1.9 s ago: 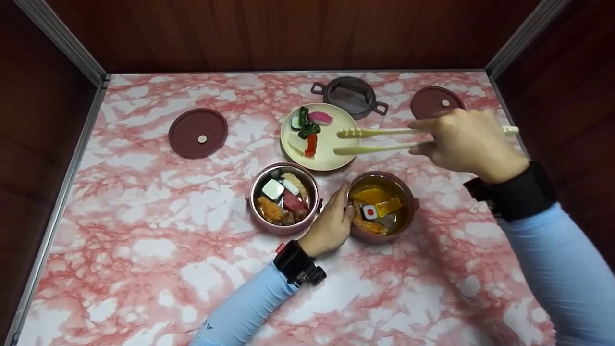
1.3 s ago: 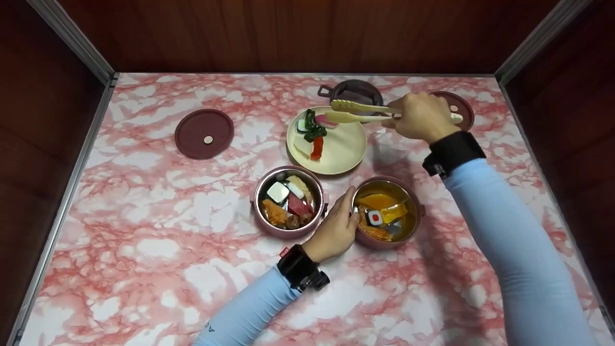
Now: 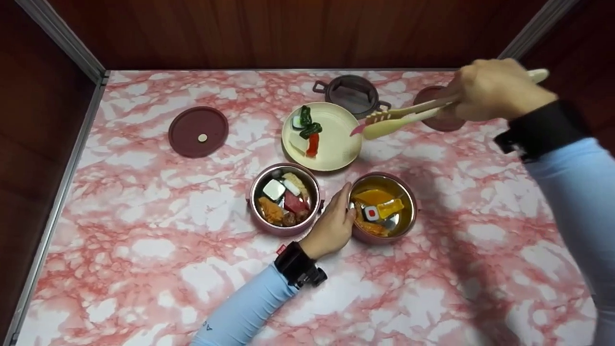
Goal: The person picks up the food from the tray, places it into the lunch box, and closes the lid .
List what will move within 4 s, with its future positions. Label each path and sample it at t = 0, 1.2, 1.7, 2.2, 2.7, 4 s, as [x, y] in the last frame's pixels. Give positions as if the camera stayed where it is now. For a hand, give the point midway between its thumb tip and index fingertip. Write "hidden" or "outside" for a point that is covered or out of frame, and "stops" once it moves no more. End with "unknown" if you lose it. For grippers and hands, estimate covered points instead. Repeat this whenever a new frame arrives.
pale yellow tongs: [434, 107] [447, 185] [444, 184] [441, 181] [438, 181] [433, 182]
pink and white fish cake slice: [358, 129] [389, 230] [386, 229] [384, 228] [387, 224] [390, 223]
right hand: [442, 107] [463, 187] [462, 186] [458, 185] [455, 184] [449, 186]

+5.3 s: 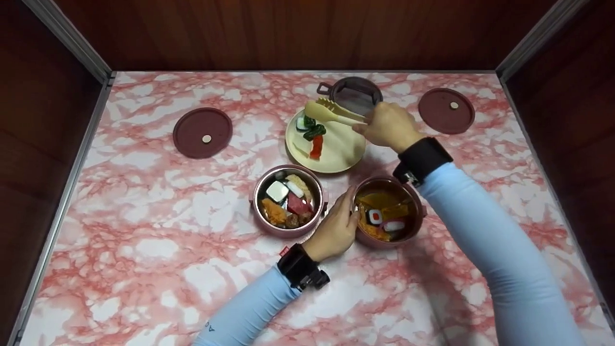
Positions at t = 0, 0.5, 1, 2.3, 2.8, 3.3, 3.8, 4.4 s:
pale yellow tongs: [356, 119] [351, 124] [384, 115] [443, 173] [445, 173] [437, 174] [441, 159] [418, 121]
dark green vegetable piece: [308, 121] [307, 117] [329, 117] [382, 198] stops
right hand: [367, 127] [364, 129] [394, 117] [457, 176] [457, 177] [456, 174] [450, 160] [421, 118]

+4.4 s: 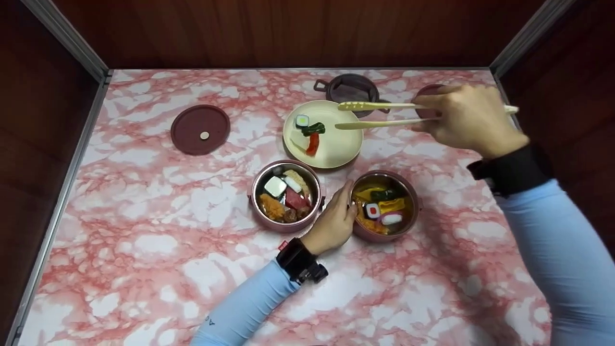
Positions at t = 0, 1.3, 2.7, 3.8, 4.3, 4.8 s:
pale yellow tongs: [413, 114] [376, 115] [454, 187] [445, 197] [438, 194] [447, 196]
dark green leafy vegetable piece: [313, 129] [322, 126] [379, 165] [365, 197] stops
right hand: [416, 112] [387, 118] [468, 186] [448, 195] [445, 189] [452, 193]

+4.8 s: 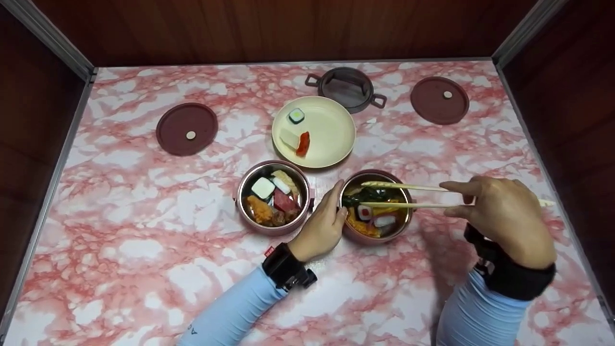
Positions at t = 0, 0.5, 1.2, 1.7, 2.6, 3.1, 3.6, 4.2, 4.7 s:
pale yellow tongs: [442, 197] [452, 171] [424, 165] [386, 126] [334, 119] [360, 105] [439, 136] [424, 173] [424, 174]
sushi roll with green center: [297, 115] [297, 115] [297, 115] [297, 115] [294, 115] hidden hidden [366, 210] [366, 209]
right hand: [448, 194] [455, 168] [428, 163] [389, 123] [343, 123] [374, 107] [446, 140] [430, 175] [428, 176]

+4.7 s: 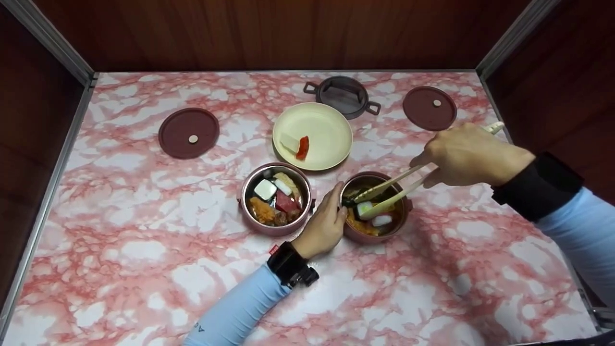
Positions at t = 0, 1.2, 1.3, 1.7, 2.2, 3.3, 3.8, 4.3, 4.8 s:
pale yellow tongs: [419, 174] [424, 144] [415, 138] [371, 122] [333, 130] [352, 120] [369, 118] [440, 149] [430, 195]
white radish slice: [289, 143] [289, 143] [289, 143] [289, 143] [289, 143] [307, 140] [322, 139] [363, 176] [360, 223]
right hand: [423, 176] [424, 146] [416, 138] [375, 122] [341, 133] [367, 120] [384, 120] [439, 148] [433, 197]

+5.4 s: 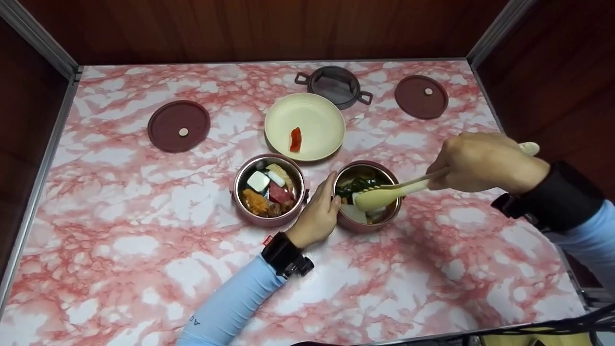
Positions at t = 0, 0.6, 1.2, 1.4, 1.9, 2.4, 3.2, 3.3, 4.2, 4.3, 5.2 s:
pale yellow tongs: [429, 179] [428, 129] [361, 129] [349, 131] [341, 131] [420, 114] [437, 156] [435, 157] [394, 115] [380, 116] [337, 126]
red pepper strip: [296, 139] [296, 139] [296, 139] [296, 139] [292, 144] [350, 141] [380, 198] stops
right hand: [434, 183] [425, 126] [365, 128] [355, 133] [348, 131] [431, 116] [443, 158] [440, 159] [398, 114] [386, 114] [343, 129]

